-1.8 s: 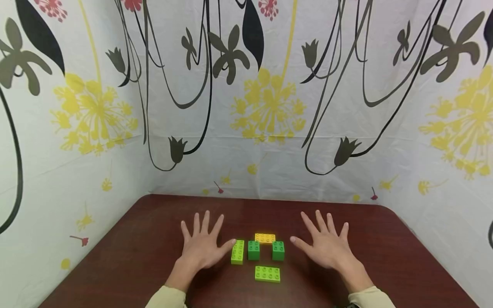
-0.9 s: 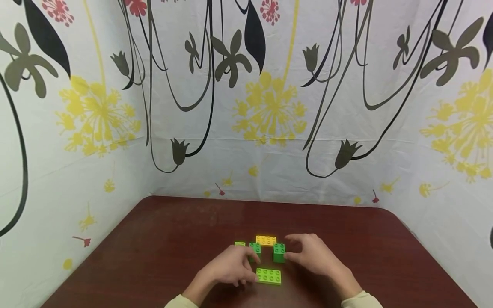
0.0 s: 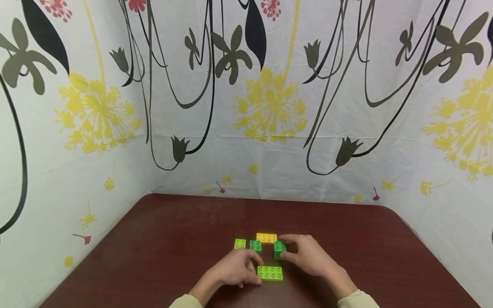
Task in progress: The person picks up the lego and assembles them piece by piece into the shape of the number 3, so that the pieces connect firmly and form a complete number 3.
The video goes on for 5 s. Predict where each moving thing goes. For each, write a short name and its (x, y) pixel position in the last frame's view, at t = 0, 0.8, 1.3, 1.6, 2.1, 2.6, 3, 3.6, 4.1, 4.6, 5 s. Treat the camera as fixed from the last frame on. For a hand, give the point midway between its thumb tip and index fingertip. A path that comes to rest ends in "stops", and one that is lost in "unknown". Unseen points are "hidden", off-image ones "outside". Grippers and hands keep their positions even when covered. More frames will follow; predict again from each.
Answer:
dark green square brick: (280, 250) (282, 250) (281, 252) (279, 257) (277, 262) (276, 263) stops
right hand: (283, 248) (287, 249) (287, 251) (286, 256) (285, 260) (283, 261) (280, 261) stops

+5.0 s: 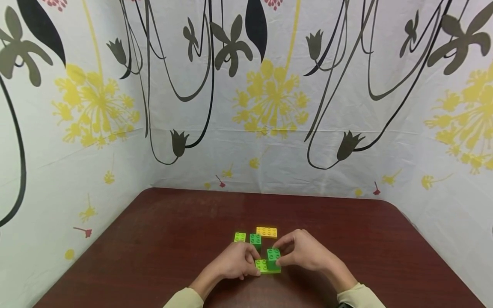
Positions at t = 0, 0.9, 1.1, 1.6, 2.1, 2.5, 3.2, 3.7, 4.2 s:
left hand: (265, 269) (265, 269) (265, 269) (266, 269) (266, 269) (266, 269) (263, 261) (247, 243) (245, 242)

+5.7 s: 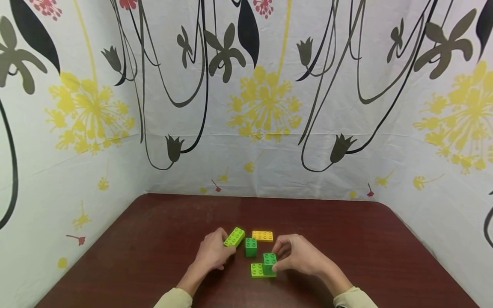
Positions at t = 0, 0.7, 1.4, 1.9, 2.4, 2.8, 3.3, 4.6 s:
lime green rectangular brick: (234, 239) (236, 236) (239, 235) (244, 233) (247, 235) (251, 237) (254, 240) (260, 247)
left hand: (235, 245) (238, 241) (240, 239) (245, 238) (248, 240) (251, 242) (254, 245) (260, 250)

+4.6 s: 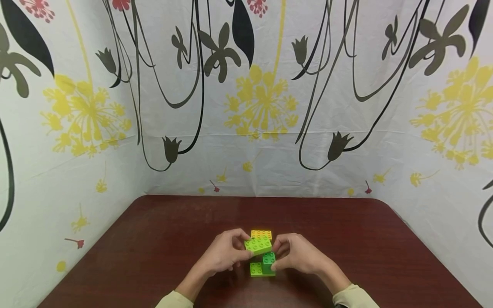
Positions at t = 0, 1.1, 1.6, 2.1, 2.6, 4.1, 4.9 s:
lime green rectangular brick: (258, 246) (261, 252) (262, 253) stops
left hand: (258, 250) (261, 255) stops

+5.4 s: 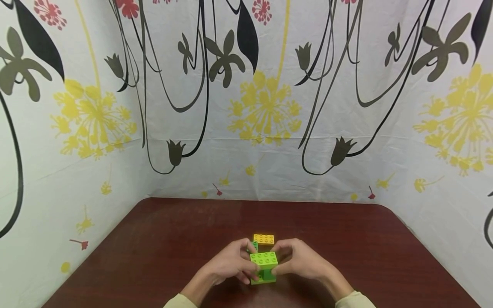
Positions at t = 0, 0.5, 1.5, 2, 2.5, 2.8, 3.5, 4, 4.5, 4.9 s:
left hand: (262, 264) (262, 264) (263, 266) (263, 266) (263, 266) (264, 265) (264, 267) (252, 245) (255, 248) (255, 250)

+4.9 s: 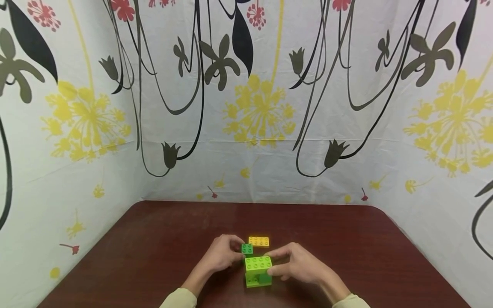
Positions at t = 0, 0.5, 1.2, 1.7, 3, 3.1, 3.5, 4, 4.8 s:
dark green square brick: (247, 251) (248, 248) (254, 242) (259, 249) (261, 255) (261, 255) (262, 255) stops
left hand: (250, 252) (251, 249) (256, 242) (258, 248) (260, 255) (260, 255) (262, 255) (265, 255) (266, 259)

